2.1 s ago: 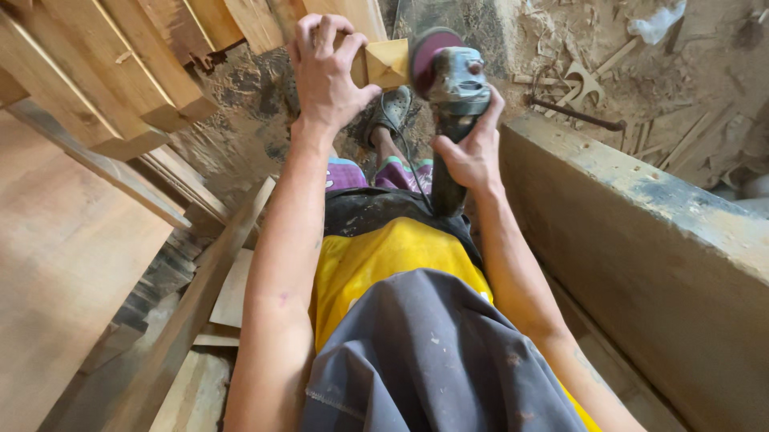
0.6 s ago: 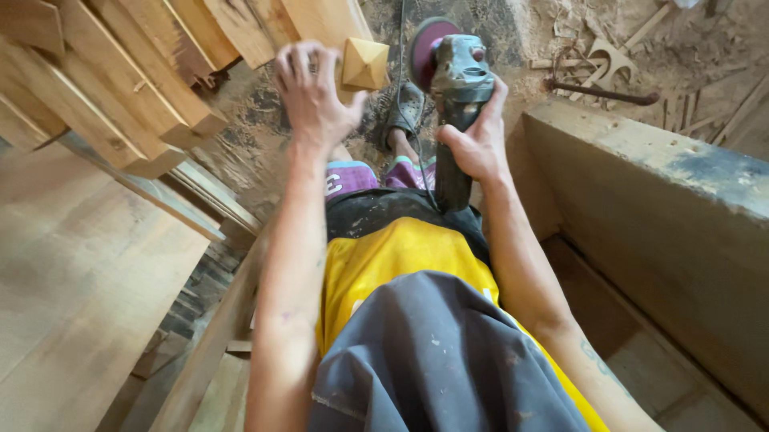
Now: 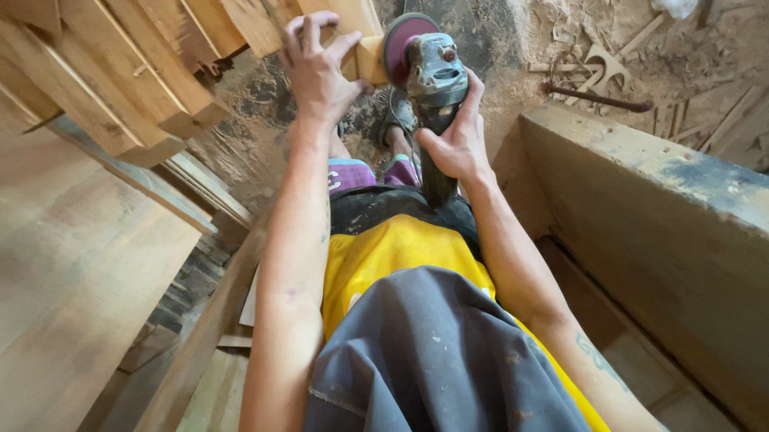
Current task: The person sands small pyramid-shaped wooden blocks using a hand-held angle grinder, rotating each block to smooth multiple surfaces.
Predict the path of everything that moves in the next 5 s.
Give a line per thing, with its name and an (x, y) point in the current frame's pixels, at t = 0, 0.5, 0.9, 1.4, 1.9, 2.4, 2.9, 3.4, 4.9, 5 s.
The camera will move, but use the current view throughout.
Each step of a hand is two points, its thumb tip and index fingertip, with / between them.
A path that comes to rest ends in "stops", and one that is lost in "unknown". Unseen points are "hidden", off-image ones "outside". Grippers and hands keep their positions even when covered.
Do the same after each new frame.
angle grinder with sanding disc: (436, 98) (442, 96) (443, 93) (446, 86) (446, 86) (438, 90) (467, 96) (461, 93) (436, 95) (430, 93)
left hand: (371, 88)/(356, 39) (368, 87)/(355, 40) (370, 86)/(353, 40) (365, 89)/(353, 40) (378, 78)/(341, 54) (371, 85)/(352, 46) (366, 88)/(332, 38) (372, 93)/(334, 64) (366, 86)/(350, 40) (368, 87)/(350, 37)
right hand: (423, 131)/(467, 65) (425, 125)/(469, 68) (425, 122)/(472, 66) (428, 112)/(477, 54) (430, 112)/(477, 53) (423, 117)/(468, 56) (451, 119)/(496, 68) (445, 121)/(489, 66) (424, 127)/(466, 66) (420, 126)/(463, 63)

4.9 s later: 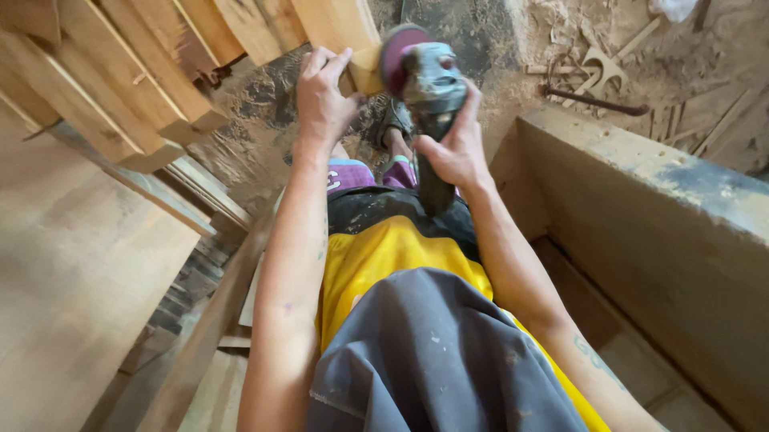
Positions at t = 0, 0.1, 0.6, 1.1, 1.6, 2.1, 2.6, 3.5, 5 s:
angle grinder with sanding disc: (434, 106) (428, 103) (461, 107) (433, 111) (450, 104) (456, 126) (438, 116) (442, 121) (441, 104)
left hand: (365, 96)/(349, 51) (367, 96)/(350, 48) (384, 102)/(342, 91) (360, 98)/(349, 51) (362, 99)/(346, 48) (366, 89)/(346, 49) (350, 96)/(346, 61) (355, 97)/(347, 62) (362, 97)/(352, 61)
right hand: (422, 137)/(463, 78) (418, 135)/(460, 75) (443, 133)/(490, 84) (420, 141)/(464, 82) (436, 131)/(476, 81) (460, 134)/(449, 112) (441, 108)/(422, 109) (438, 113)/(422, 122) (440, 94)/(422, 102)

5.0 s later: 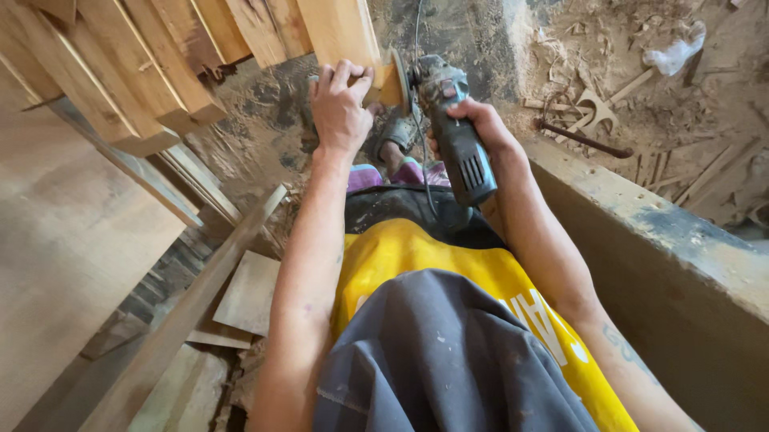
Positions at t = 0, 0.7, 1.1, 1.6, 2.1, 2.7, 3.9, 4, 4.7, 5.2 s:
angle grinder with sanding disc: (453, 122) (453, 147) (469, 138) (453, 138) (452, 138) (459, 154) (453, 137) (454, 135) (464, 155) (511, 139)
yellowish pyramid wooden block: (382, 83) (378, 84) (372, 82) (384, 79) (384, 82) (374, 80) (383, 90) (385, 88) (378, 83) outside
left hand: (377, 109)/(372, 74) (381, 106)/(362, 69) (371, 87)/(352, 52) (375, 103)/(374, 62) (373, 103)/(376, 68) (387, 100)/(352, 72) (374, 109)/(374, 75) (371, 106)/(375, 75) (381, 108)/(361, 69) outside
right hand: (454, 113)/(435, 119) (452, 138)/(435, 150) (475, 126)/(462, 119) (455, 126)/(435, 136) (453, 120)/(436, 127) (456, 139)/(447, 123) (454, 120)/(442, 115) (453, 122)/(440, 123) (465, 144)/(450, 147) (523, 130)/(502, 123)

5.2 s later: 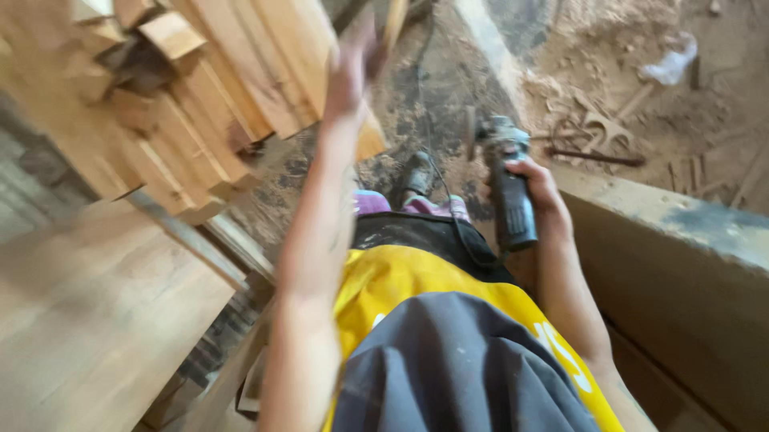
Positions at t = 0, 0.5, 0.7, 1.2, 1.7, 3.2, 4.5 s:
angle grinder with sanding disc: (507, 174) (523, 207) (526, 220) (525, 181) (480, 164) (457, 165) (452, 165)
pinkish-brown pyramid wooden block: (173, 38) (209, 39) (223, 39) (415, 147) (393, 145) stops
left hand: (387, 67)/(393, 63) (275, 45)/(249, 15) (247, 48)/(234, 38) (418, 143)/(404, 124) (403, 163)/(380, 133) (400, 159)/(386, 133) (402, 162)/(387, 136)
right hand: (515, 165)/(498, 161) (533, 200)/(509, 184) (538, 217)/(511, 206) (529, 190)/(518, 161) (471, 190)/(504, 132) (449, 184)/(482, 129) (444, 186)/(476, 131)

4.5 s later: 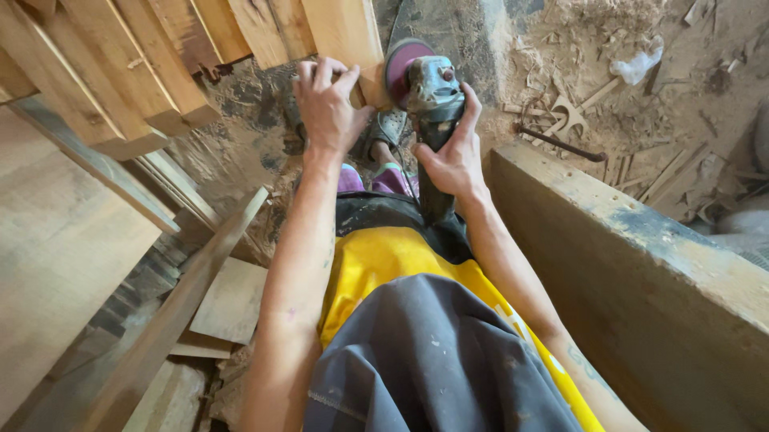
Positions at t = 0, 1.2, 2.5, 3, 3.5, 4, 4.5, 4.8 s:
angle grinder with sanding disc: (435, 118) (462, 125) (439, 123) (449, 127) (429, 120) (431, 123) (429, 118) (451, 118)
left hand: (371, 105)/(357, 67) (380, 95)/(337, 55) (366, 101)/(357, 68) (375, 105)/(334, 75) (365, 97)/(356, 62) stops
right hand: (421, 142)/(469, 80) (446, 146)/(501, 97) (425, 142)/(475, 90) (435, 145)/(487, 96) (414, 143)/(464, 86) (419, 147)/(467, 93) (418, 141)/(467, 87) (437, 132)/(478, 92)

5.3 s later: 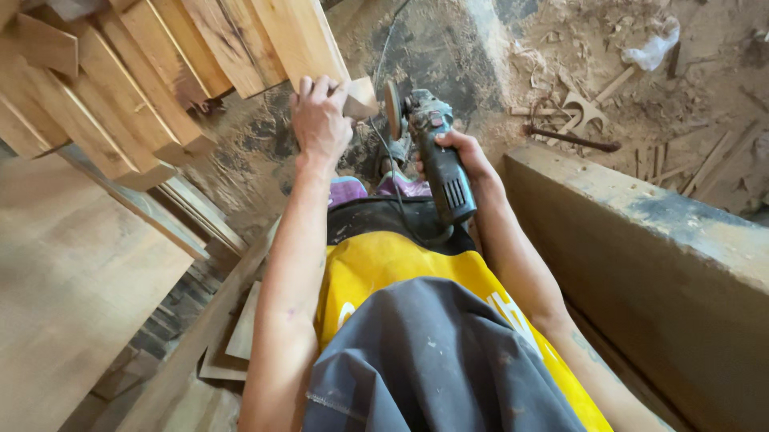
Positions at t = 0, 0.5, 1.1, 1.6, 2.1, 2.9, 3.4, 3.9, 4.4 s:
angle grinder with sanding disc: (436, 146) (429, 136) (430, 137) (435, 155) (448, 148) (427, 138) (425, 135) (432, 152) (442, 146)
left hand: (346, 119)/(348, 89) (338, 112)/(347, 95) (337, 114)/(348, 95) (353, 121)/(350, 90) (364, 126)/(327, 77) (343, 115)/(347, 98) (343, 111)/(346, 102) (350, 119)/(345, 92) (346, 110)/(328, 91)
right hand: (441, 140)/(422, 143) (429, 126)/(413, 139) (428, 125)/(412, 131) (431, 142)/(420, 146) (449, 135)/(439, 124) (425, 126)/(411, 134) (424, 124)/(413, 125) (429, 139)/(418, 132) (441, 131)/(430, 128)

